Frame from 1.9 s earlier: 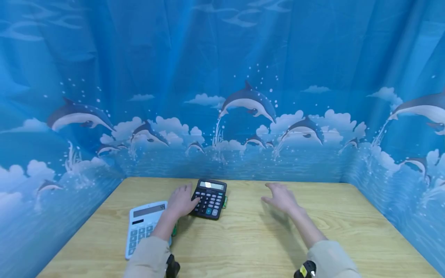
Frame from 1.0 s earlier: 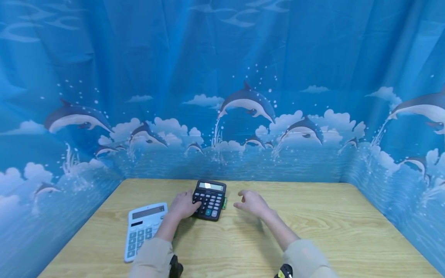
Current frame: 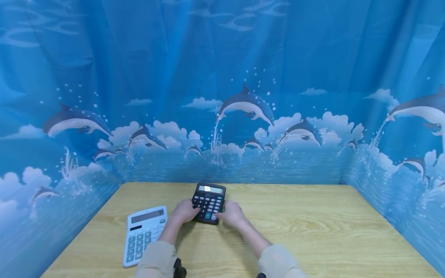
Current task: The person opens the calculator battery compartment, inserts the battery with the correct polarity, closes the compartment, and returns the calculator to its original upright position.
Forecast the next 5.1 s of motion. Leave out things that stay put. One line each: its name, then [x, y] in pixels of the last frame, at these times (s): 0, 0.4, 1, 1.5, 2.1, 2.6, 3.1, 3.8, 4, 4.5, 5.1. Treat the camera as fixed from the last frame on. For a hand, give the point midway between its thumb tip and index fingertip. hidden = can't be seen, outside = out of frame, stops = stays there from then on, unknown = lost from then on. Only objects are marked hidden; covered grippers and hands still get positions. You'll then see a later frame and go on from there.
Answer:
black calculator: [208, 203] [208, 204] [207, 203] [205, 203] [204, 201] [202, 198] [204, 194] [214, 192] [217, 196] [220, 201] [233, 201]
left hand: [194, 207] [194, 208] [192, 208] [189, 208] [189, 207] [187, 201] [190, 193] [200, 188] [203, 190] [207, 192] [221, 193]
right hand: [217, 215] [216, 215] [214, 218] [213, 219] [214, 216] [215, 214] [215, 212] [225, 203] [232, 199] [240, 198] [255, 202]

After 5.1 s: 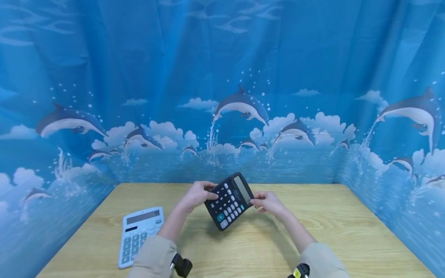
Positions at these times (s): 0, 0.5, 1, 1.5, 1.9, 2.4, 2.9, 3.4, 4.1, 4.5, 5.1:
black calculator: [229, 201] [239, 203] [244, 206] [250, 209] [252, 211] [250, 216] [249, 219] [245, 221] [245, 222] [244, 224] [243, 227]
black battery cover: hidden hidden hidden hidden hidden hidden hidden [250, 217] [249, 220] [249, 223] [247, 227]
left hand: [217, 193] [229, 193] [237, 198] [244, 204] [244, 208] [237, 218] [233, 226] [228, 229] [226, 232] [227, 234] [224, 236]
right hand: [251, 201] [259, 203] [264, 205] [269, 213] [268, 213] [270, 216] [269, 226] [265, 231] [264, 234] [265, 232] [261, 226]

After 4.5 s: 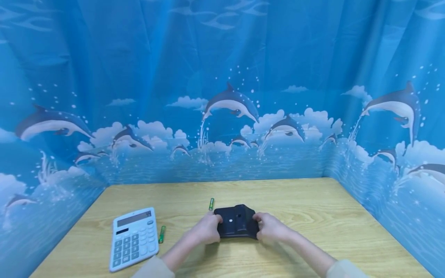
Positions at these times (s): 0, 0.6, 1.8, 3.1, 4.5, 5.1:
right hand: [257, 229] [253, 223] [243, 212] [241, 218] [246, 217] [245, 216]

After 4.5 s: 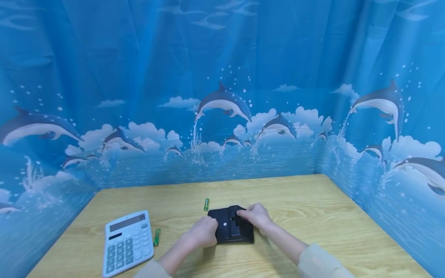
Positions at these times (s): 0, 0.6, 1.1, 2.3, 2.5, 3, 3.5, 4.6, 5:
black battery cover: [237, 219] [239, 217] [240, 216] [254, 211] [260, 209] [275, 208] [270, 210] stops
right hand: [242, 216] [241, 215] [242, 215] [255, 209] [261, 207] [276, 209] stops

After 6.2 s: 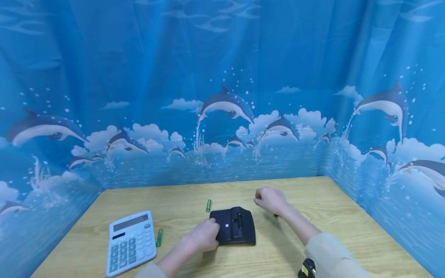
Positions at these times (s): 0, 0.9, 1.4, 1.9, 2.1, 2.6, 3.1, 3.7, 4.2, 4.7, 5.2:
green battery: [209, 205] [209, 205] [209, 205] [209, 205] [209, 208] [212, 207] [215, 206] [221, 202] [226, 199] [232, 195] [238, 193]
right hand: [255, 201] [223, 203] [214, 205] [210, 208] [209, 209] [212, 209] [216, 209] [221, 207] [226, 202] [232, 199] [237, 196]

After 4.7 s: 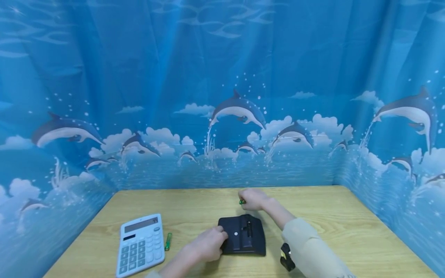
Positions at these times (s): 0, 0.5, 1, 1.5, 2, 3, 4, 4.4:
green battery: [242, 202] [248, 200] [251, 201] [255, 202] [260, 203] [263, 210] [256, 219] [253, 222]
right hand: [242, 206] [247, 203] [249, 204] [252, 204] [257, 203] [259, 214] [254, 221] [251, 224]

